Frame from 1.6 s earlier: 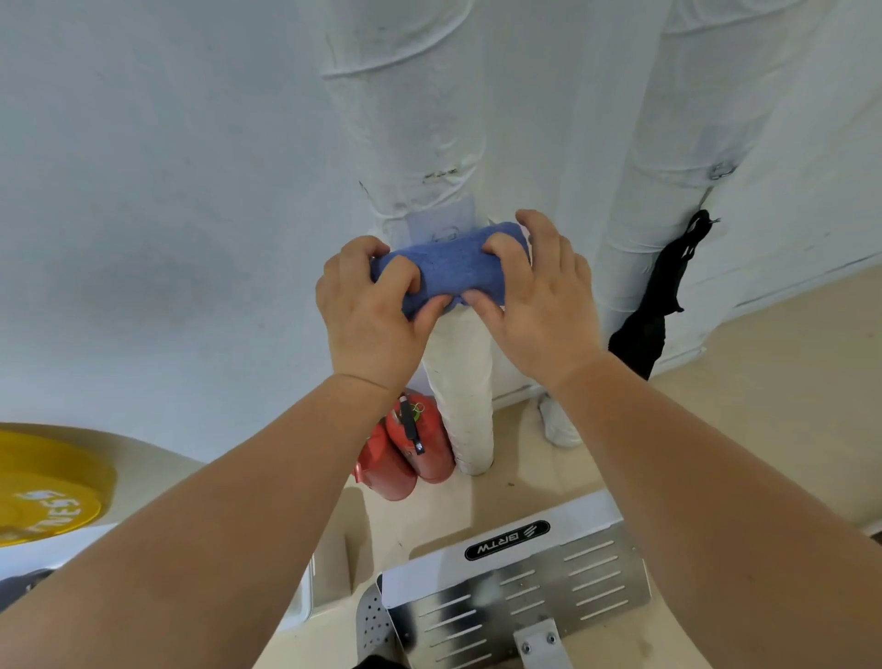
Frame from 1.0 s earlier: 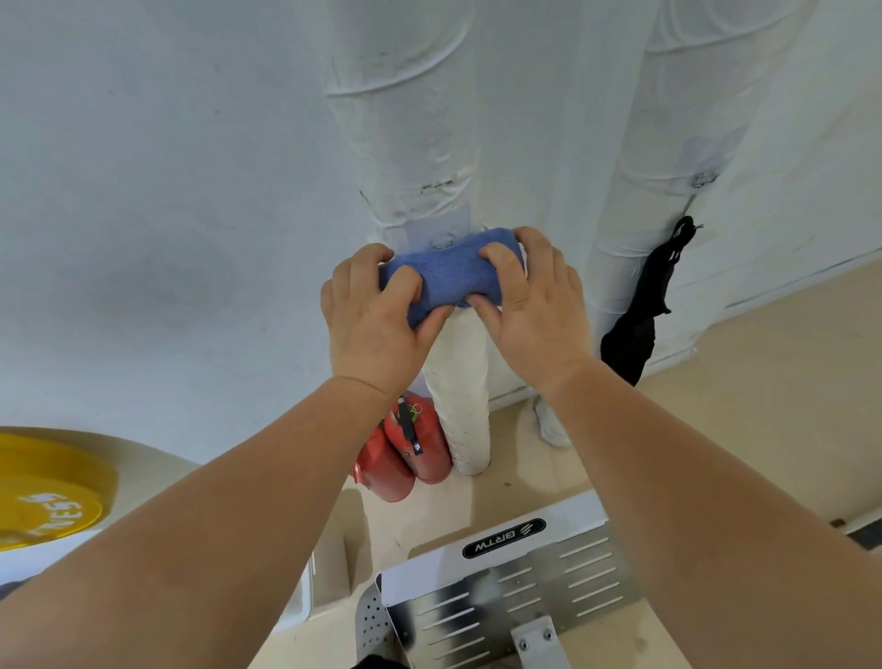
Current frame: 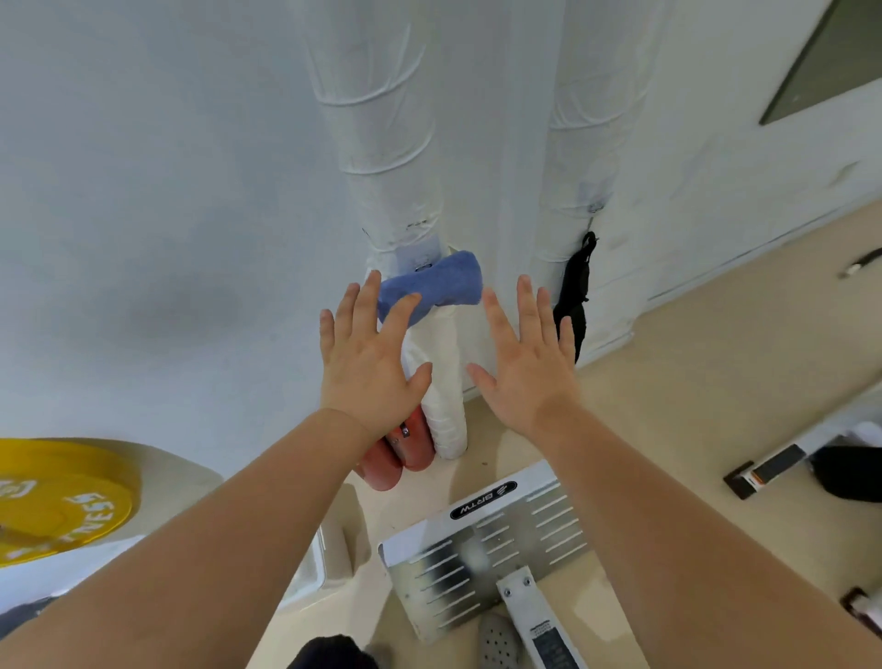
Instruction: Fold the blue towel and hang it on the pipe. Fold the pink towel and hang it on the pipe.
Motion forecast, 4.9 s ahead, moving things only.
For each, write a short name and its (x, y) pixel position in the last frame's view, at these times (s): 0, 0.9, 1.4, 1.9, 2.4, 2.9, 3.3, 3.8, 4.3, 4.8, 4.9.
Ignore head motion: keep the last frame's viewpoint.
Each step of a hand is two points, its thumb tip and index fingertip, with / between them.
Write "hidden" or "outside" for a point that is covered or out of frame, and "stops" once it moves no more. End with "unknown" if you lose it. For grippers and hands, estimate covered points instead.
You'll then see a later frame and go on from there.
left hand: (423, 365)/(407, 297) outside outside outside outside unknown
right hand: (472, 359)/(497, 287) outside outside outside outside unknown

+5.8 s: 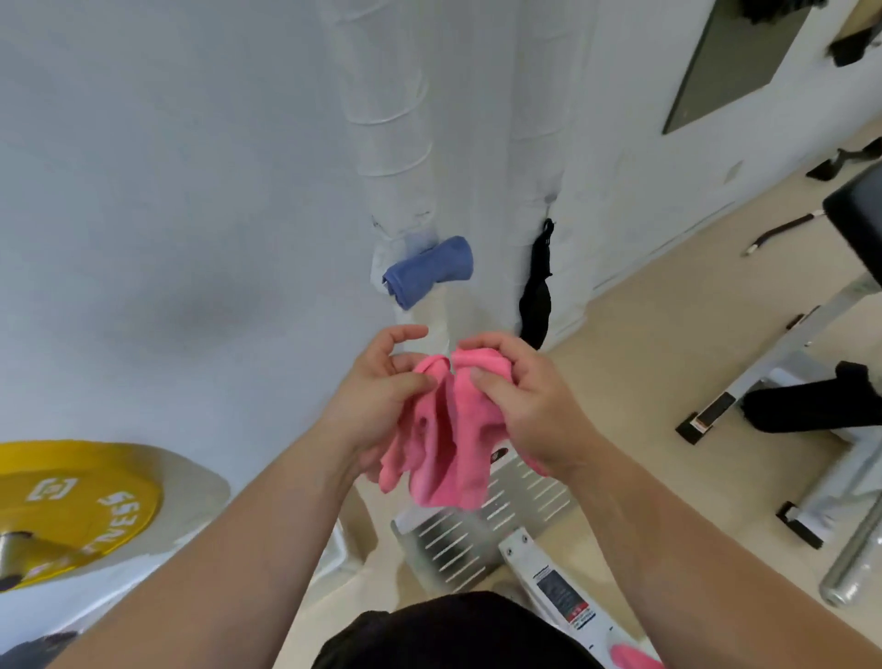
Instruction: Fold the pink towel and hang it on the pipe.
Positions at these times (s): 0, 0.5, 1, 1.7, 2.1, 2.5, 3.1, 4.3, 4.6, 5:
pink towel: (448, 428) (462, 363) (471, 380) (465, 335) (490, 385) (492, 366) (441, 332) (488, 346) (496, 370) (492, 351)
left hand: (426, 389)/(429, 340) (435, 344)/(434, 287) (439, 352)/(457, 322) (429, 292)/(447, 305) (478, 305)/(486, 336) (498, 313)/(507, 321) (366, 245)/(389, 250) (459, 289)/(482, 269) (480, 295)/(487, 302) (476, 301)/(496, 311)
right hand: (474, 369)/(460, 349) (490, 343)/(472, 323) (477, 322)/(482, 319) (497, 310)/(499, 325) (474, 330)/(495, 316) (481, 327)/(511, 304) (515, 348)/(550, 357) (503, 310)/(488, 296) (488, 312)/(501, 303) (478, 309)/(492, 303)

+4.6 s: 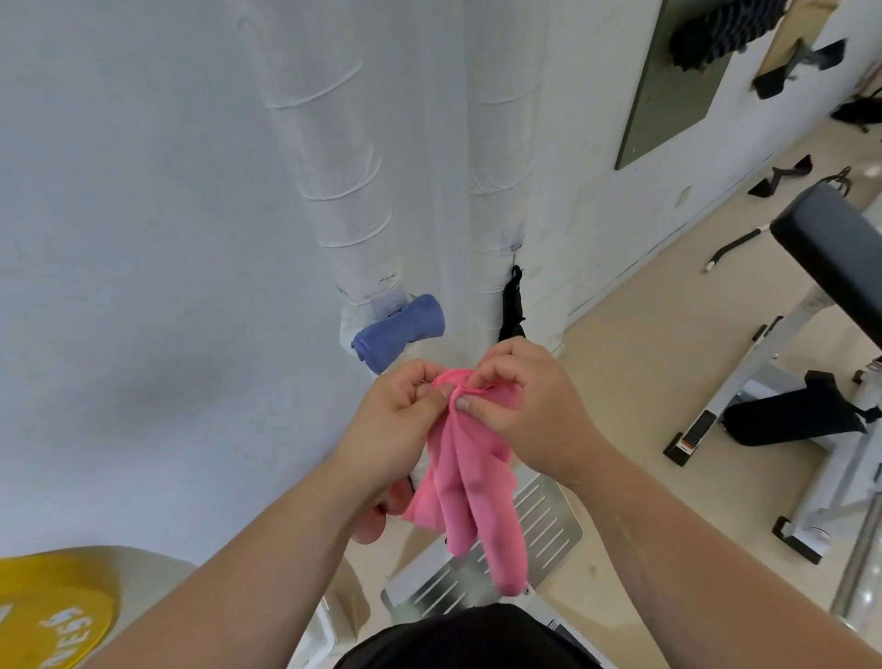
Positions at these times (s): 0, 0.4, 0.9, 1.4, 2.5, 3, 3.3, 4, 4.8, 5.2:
pink towel: (471, 469) (464, 450) (432, 448) (476, 383) (494, 423) (465, 357) (439, 397) (472, 428) (449, 418) (484, 386)
left hand: (448, 384)/(456, 390) (444, 392)/(466, 400) (400, 366)/(419, 328) (398, 345)/(446, 333) (474, 345)/(510, 284) (443, 297)/(488, 288) (366, 307)/(404, 283) (421, 410)/(454, 371) (430, 377)/(448, 334) (441, 387)/(398, 328)
right hand: (458, 402)/(470, 394) (445, 404)/(461, 398) (478, 412)/(498, 414) (519, 349)/(507, 346) (526, 330)/(527, 339) (481, 422)/(468, 395) (507, 435)/(481, 432) (497, 399)/(475, 364) (482, 375)/(477, 302) (537, 364)/(525, 364)

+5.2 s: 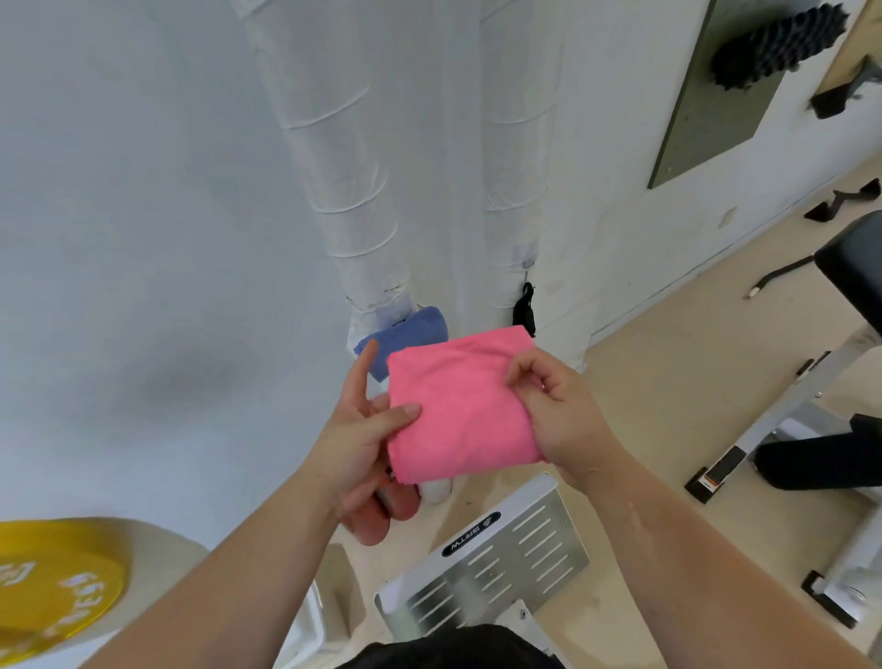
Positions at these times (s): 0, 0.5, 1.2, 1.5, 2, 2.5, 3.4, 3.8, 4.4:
pink towel: (463, 406) (408, 382) (317, 372) (320, 326) (543, 188) outside outside outside outside
left hand: (419, 404)/(385, 343) (395, 423)/(386, 356) (305, 376)/(302, 350) (301, 319)/(282, 270) (526, 214)/(515, 191) (600, 27)/outside outside outside outside
right hand: (519, 387)/(504, 387) (434, 412)/(423, 346) (345, 377)/(346, 354) (358, 303)/(359, 268) (561, 209)/(563, 179) outside outside outside outside

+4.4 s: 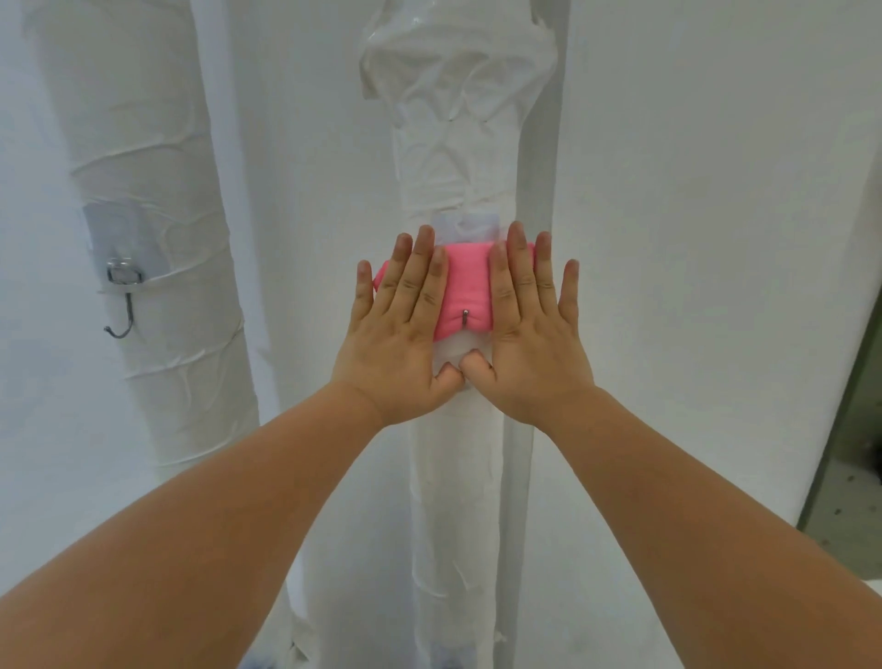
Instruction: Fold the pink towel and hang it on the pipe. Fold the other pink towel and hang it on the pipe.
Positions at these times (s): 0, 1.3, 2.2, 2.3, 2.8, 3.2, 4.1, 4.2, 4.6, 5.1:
left hand: (471, 351)/(431, 251) (310, 562)/(310, 451) outside outside unknown
right hand: (464, 342)/(504, 243) (370, 563)/(396, 473) outside outside unknown

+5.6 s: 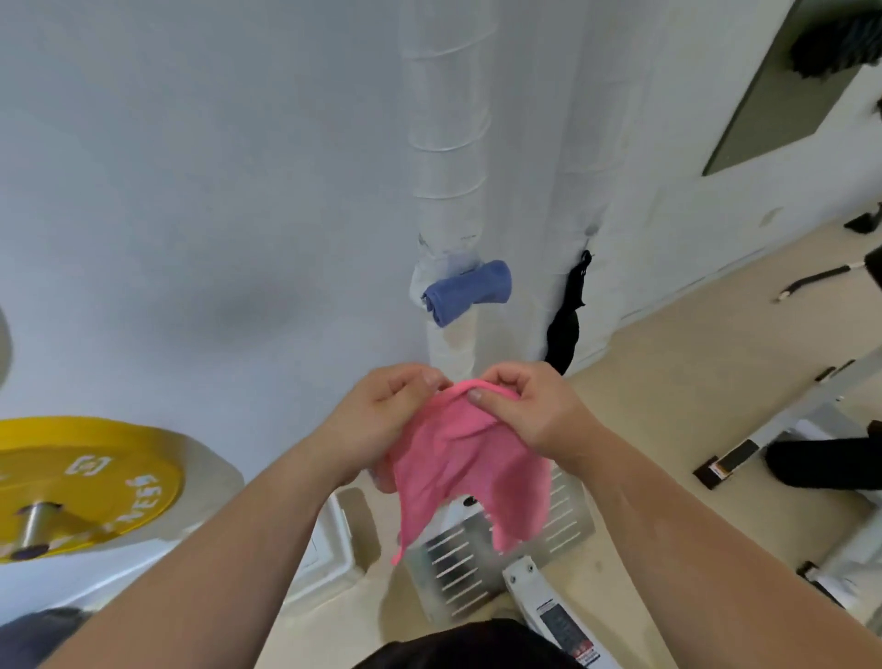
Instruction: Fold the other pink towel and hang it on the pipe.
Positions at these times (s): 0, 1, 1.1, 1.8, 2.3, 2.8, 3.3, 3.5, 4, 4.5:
pink towel: (466, 458) (455, 415) (455, 419) (482, 371) (492, 370) (506, 395) (525, 385) (543, 382) (537, 391) (563, 402)
left hand: (443, 374)/(453, 391) (296, 389)/(303, 403) (297, 410)/(302, 416) (406, 337)/(409, 347) (389, 340)/(390, 349) (385, 378)/(394, 388) (452, 377)/(467, 358) (493, 372)/(484, 346) (488, 395)/(477, 356) (482, 363)/(466, 337)
right hand: (471, 392)/(474, 402) (524, 386)/(527, 388) (516, 385)/(521, 389) (498, 376)/(498, 365) (541, 358)/(547, 360) (546, 360)/(534, 351) (531, 361)/(518, 355) (513, 368)/(509, 329) (498, 357)/(491, 338) (492, 353)/(496, 354)

